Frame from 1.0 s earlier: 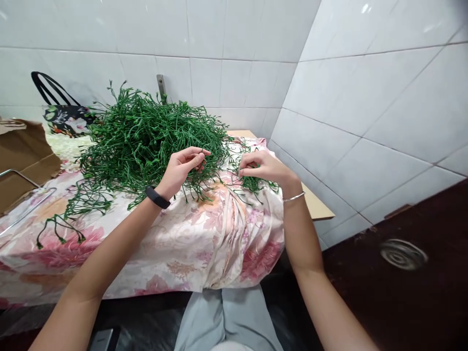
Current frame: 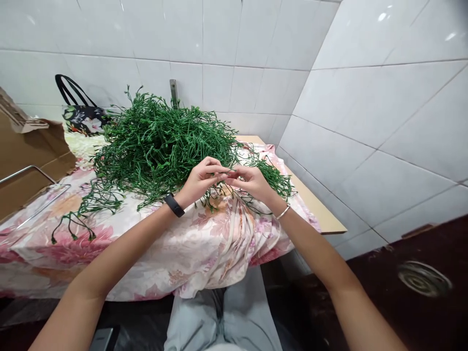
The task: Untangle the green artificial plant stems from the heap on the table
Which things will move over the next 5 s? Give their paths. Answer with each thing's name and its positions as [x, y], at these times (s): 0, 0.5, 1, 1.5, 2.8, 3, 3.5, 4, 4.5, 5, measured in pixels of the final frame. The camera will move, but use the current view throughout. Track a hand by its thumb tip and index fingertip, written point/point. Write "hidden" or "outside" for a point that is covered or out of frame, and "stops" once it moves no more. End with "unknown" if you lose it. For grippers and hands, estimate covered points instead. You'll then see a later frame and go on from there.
small bunch of green artificial stems: [218, 185] [222, 184] [221, 174] [219, 179] [219, 181] [219, 181] [219, 178] [217, 178] [217, 184] [216, 179]
left hand: [227, 175]/[231, 170] [236, 185]/[225, 180] [233, 164]/[226, 163] [226, 172]/[222, 173] [225, 168]/[222, 168] [224, 168]/[224, 167] [224, 169]/[232, 166] [215, 171]/[219, 170] [222, 180]/[221, 179] [225, 175]/[222, 174]
right hand: [227, 180]/[226, 179] [234, 179]/[237, 179] [233, 162]/[237, 164] [230, 170]/[233, 170] [234, 165]/[235, 166] [240, 162]/[238, 161] [240, 163]/[235, 160] [231, 171]/[229, 171] [225, 183]/[227, 175] [227, 178]/[224, 168]

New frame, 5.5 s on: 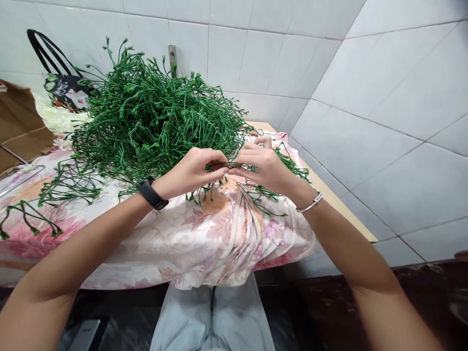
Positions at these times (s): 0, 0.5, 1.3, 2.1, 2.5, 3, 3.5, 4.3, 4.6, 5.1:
small bunch of green artificial stems: [218, 177] [216, 172] [216, 177] [218, 169] [218, 168] [206, 169] [210, 166] [216, 169] [218, 171] [219, 173]
thin green artificial sprig: hidden hidden hidden hidden [233, 170] [279, 137] hidden hidden hidden hidden
left hand: [229, 171]/[229, 172] [225, 159]/[224, 160] [227, 159]/[227, 162] [220, 149]/[221, 149] [221, 150]/[222, 151] [215, 144]/[216, 147] [212, 140]/[215, 141] [217, 142]/[212, 148] [230, 169]/[227, 160] [230, 165]/[228, 161]
right hand: [229, 173]/[237, 174] [248, 149]/[252, 153] [283, 126]/[279, 130] [246, 143]/[242, 156] [230, 164]/[232, 164] [286, 127]/[288, 131] [283, 116]/[265, 134] [245, 146]/[237, 155] [248, 142]/[239, 148] [233, 165]/[234, 152]

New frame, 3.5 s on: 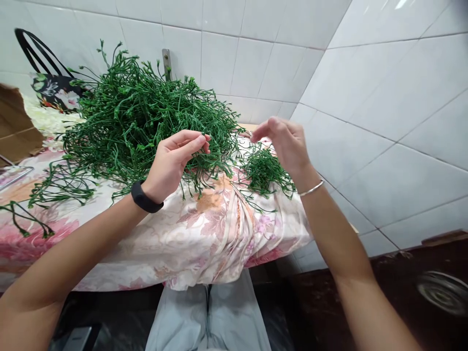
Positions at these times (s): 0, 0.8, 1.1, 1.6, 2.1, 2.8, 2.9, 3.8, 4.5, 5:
small bunch of green artificial stems: [203, 164] [209, 167] [210, 169] [212, 170] [213, 169] [212, 172] [212, 172] [212, 171] [214, 178] [212, 181]
left hand: [204, 139]/[207, 140] [209, 141]/[205, 147] [222, 167]/[219, 158] [221, 163]/[220, 160] [225, 167]/[222, 160] [220, 167]/[209, 174] [220, 166]/[209, 175] [220, 164]/[209, 175] [228, 157]/[210, 170] [223, 165]/[210, 181]
right hand: [269, 118]/[254, 134] [235, 145]/[228, 154] [238, 141]/[230, 147] [225, 163]/[225, 151] [229, 156]/[230, 151] [224, 163]/[227, 167] [222, 163]/[225, 166] [218, 165]/[225, 172] [238, 149]/[234, 160] [291, 121]/[282, 130]

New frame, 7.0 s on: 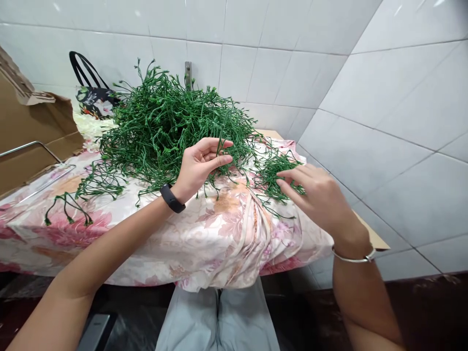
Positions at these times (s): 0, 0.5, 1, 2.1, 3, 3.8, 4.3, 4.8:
small bunch of green artificial stems: [217, 164] [226, 169] [237, 161] [242, 170] [247, 163] [241, 171] stops
left hand: [233, 159]/[231, 144] [241, 171]/[233, 160] [240, 170]/[234, 165] [244, 172]/[241, 179] [246, 161]/[238, 179] [245, 166]/[242, 169] [244, 173]/[235, 175] [240, 170]/[238, 168]
right hand: [280, 183]/[279, 179] [239, 175]/[243, 175] [257, 165]/[267, 170] [249, 170]/[251, 177] [259, 149]/[255, 156] [255, 165]/[251, 172] [249, 169]/[251, 177] [247, 169]/[243, 174]

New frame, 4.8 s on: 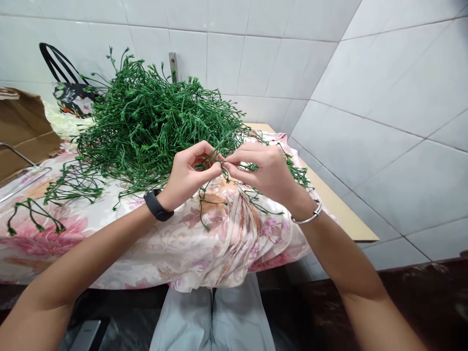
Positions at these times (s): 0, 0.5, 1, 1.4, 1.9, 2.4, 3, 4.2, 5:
small bunch of green artificial stems: [221, 168] [220, 167] [221, 164] [223, 167] [222, 170] [222, 181] [221, 163] [186, 163] [218, 166]
left hand: [221, 165]/[219, 162] [223, 169]/[221, 168] [228, 164]/[216, 171] [227, 169]/[209, 177] [223, 173]/[204, 178] [222, 191]/[198, 193] [228, 166]/[223, 183] [200, 135]/[206, 161] [224, 163]/[225, 159]
right hand: [227, 163]/[226, 168] [226, 172]/[230, 174] [226, 172]/[228, 174] [229, 172]/[235, 185] [231, 167]/[243, 185] [230, 185]/[248, 198] [230, 162]/[238, 180] [250, 142]/[246, 160] [215, 181]/[223, 177]

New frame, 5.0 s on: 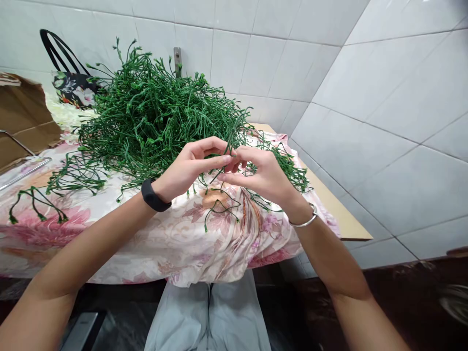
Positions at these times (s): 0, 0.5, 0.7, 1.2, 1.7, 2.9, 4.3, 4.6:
small bunch of green artificial stems: [225, 161] [182, 104] [169, 98] [168, 95] [197, 107] [227, 146] [233, 156] [230, 158]
forked green artificial stem: [217, 207] [217, 207] [215, 211] [238, 183] [274, 142] hidden hidden hidden
left hand: [232, 158]/[232, 155] [199, 121]/[195, 114] [188, 112]/[182, 106] [185, 113]/[179, 105] [210, 127]/[208, 122] [232, 149]/[227, 149] [235, 145]/[234, 150] [232, 148]/[231, 148]
right hand: [222, 176]/[228, 173] [228, 217]/[227, 203] [220, 216]/[220, 205] [244, 185]/[242, 186] [285, 142]/[284, 142] [234, 154]/[236, 152] [238, 152]/[236, 154] [237, 151]/[231, 151]

